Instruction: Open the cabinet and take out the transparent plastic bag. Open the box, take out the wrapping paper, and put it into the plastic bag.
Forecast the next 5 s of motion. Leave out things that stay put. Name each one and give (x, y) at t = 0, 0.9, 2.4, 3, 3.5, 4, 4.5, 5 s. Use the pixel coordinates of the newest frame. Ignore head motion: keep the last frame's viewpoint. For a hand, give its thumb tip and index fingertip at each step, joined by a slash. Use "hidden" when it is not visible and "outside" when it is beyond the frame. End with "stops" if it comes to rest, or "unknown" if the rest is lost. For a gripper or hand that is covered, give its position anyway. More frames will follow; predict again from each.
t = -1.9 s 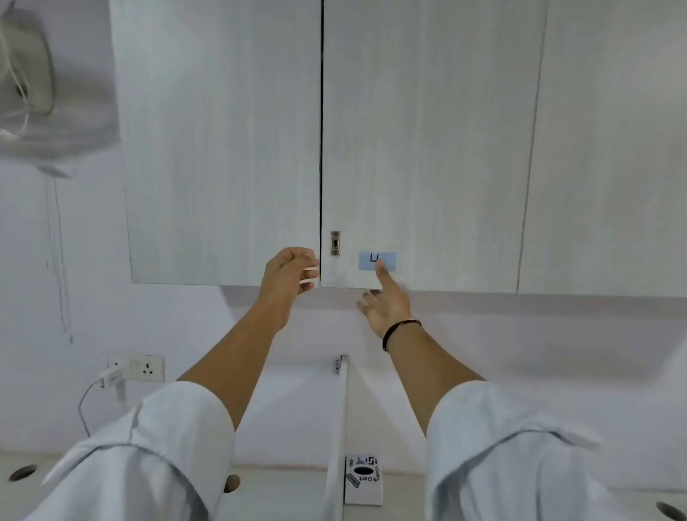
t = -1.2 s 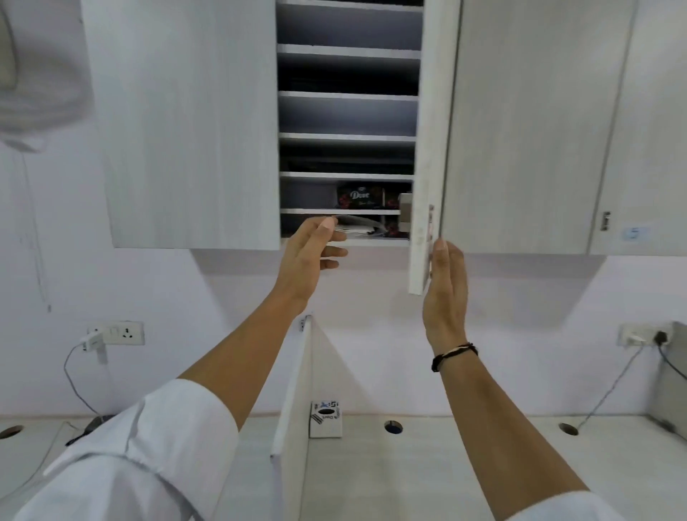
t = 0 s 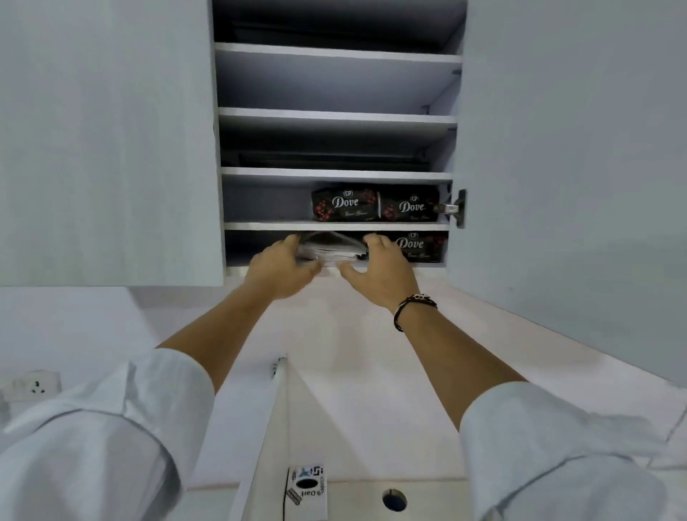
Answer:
transparent Dove plastic bag: (332, 248) (393, 470) outside outside outside outside outside outside
white printed tissue box: (306, 492) (306, 492) outside outside outside outside outside outside
left hand: (321, 261)/(303, 246) (346, 487)/(365, 482) outside outside outside outside outside outside
right hand: (341, 263)/(366, 240) (412, 471)/(398, 465) outside outside outside outside outside outside

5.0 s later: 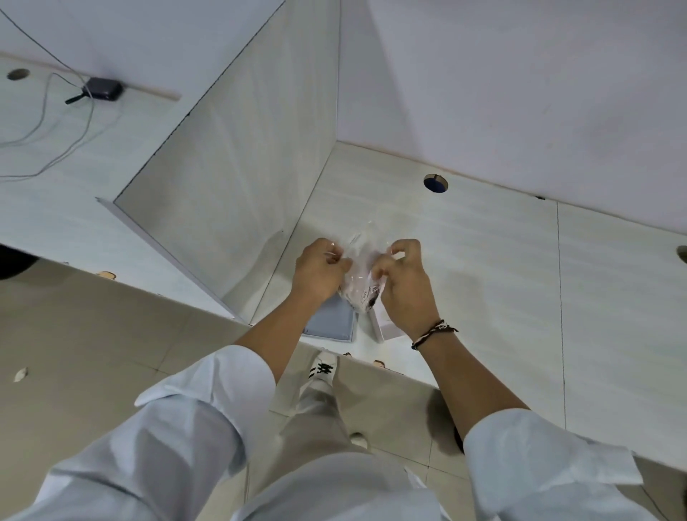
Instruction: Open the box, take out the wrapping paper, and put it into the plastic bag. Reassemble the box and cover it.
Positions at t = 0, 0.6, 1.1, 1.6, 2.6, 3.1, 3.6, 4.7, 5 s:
transparent Dove plastic bag: (361, 271) (360, 283) (330, 236) (366, 255) (359, 258) (357, 220) (353, 243) (374, 239) (387, 239)
white printed tissue box: (384, 323) (384, 323) (384, 323) (384, 323) (397, 309) (391, 306) (391, 313) (410, 289) (407, 286)
gray square box lid: (332, 320) (332, 320) (332, 320) (332, 320) (318, 309) (356, 286) (419, 301) (390, 330) (390, 330)
white tissue paper stack: (361, 276) (387, 283) (419, 300) (389, 298) (397, 309) (390, 306) hidden hidden hidden
left hand: (347, 260)/(342, 258) (363, 256)/(339, 246) (345, 261)/(309, 243) (377, 297)/(347, 268) (355, 314)/(342, 273) (347, 258)/(334, 223) (381, 283)/(343, 257) (400, 264)/(361, 254) (402, 259)/(378, 256)
right hand: (395, 277)/(378, 274) (389, 284)/(385, 286) (431, 295)/(428, 290) (412, 292)/(411, 288) (422, 332)/(428, 330) (407, 272)/(417, 278) (433, 292)/(427, 295) (428, 261)/(430, 272) (427, 253)/(430, 263)

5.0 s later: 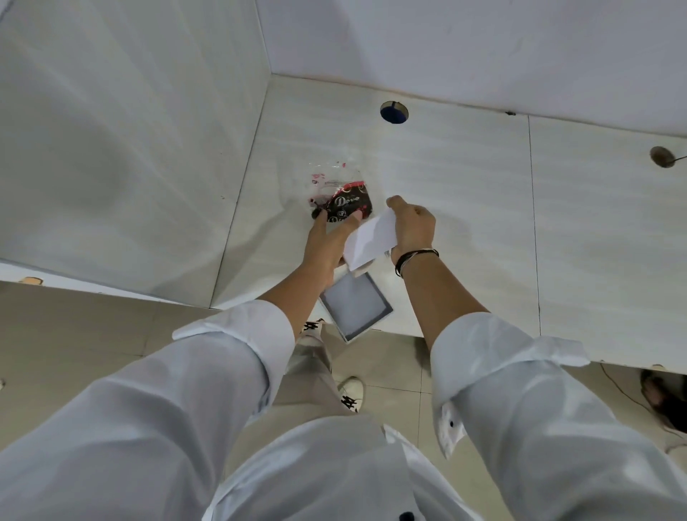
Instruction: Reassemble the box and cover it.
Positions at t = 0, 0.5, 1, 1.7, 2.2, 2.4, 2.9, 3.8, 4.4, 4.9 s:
transparent Dove plastic bag: (339, 193) (295, 188) (297, 189) (342, 163) (282, 155) (285, 184) (297, 187) (302, 179) (315, 183) (306, 68)
white printed tissue box: (370, 242) (356, 230) (347, 236) (339, 252) (339, 252) (339, 252) (343, 247) (351, 248) (353, 237) (334, 144)
gray square box lid: (355, 305) (355, 305) (346, 300) (321, 201) (339, 208) (337, 220) (340, 226) (343, 233) hidden hidden
white tissue paper stack: hidden (355, 226) (346, 232) (353, 243) (358, 250) hidden hidden hidden hidden hidden
left hand: (360, 212)/(336, 211) (297, 201)/(305, 207) (337, 241)/(289, 213) (335, 194)/(336, 192) (307, 200)/(284, 181) (317, 218)/(289, 204) (330, 227)/(302, 209) (322, 213)/(306, 206) (334, 205)/(311, 203) (309, 111)/(298, 90)
right hand: (388, 200)/(393, 212) (321, 263)/(305, 240) (373, 296)/(382, 294) (345, 230)/(345, 208) (367, 208)/(370, 213) (367, 222)/(367, 222) (365, 230)/(384, 233) (361, 227)/(369, 214) (365, 220)/(371, 228) (334, 126)/(355, 141)

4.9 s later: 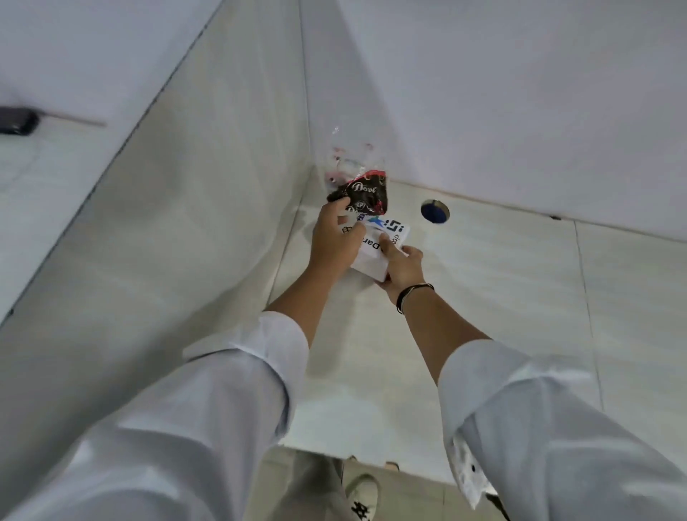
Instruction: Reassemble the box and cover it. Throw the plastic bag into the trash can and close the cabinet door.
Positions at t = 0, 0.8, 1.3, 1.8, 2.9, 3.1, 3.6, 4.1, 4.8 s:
transparent Dove plastic bag: (357, 183) (398, 266) (495, 487) outside hidden hidden hidden hidden hidden
white printed tissue box: (375, 246) (339, 188) stops
left hand: (357, 224)/(346, 200) (364, 283)/(329, 258) (432, 471)/(437, 457) outside outside/(527, 516) outside unknown
right hand: (380, 236)/(398, 247) (414, 285)/(414, 273) outside/(543, 518) outside outside outside unknown

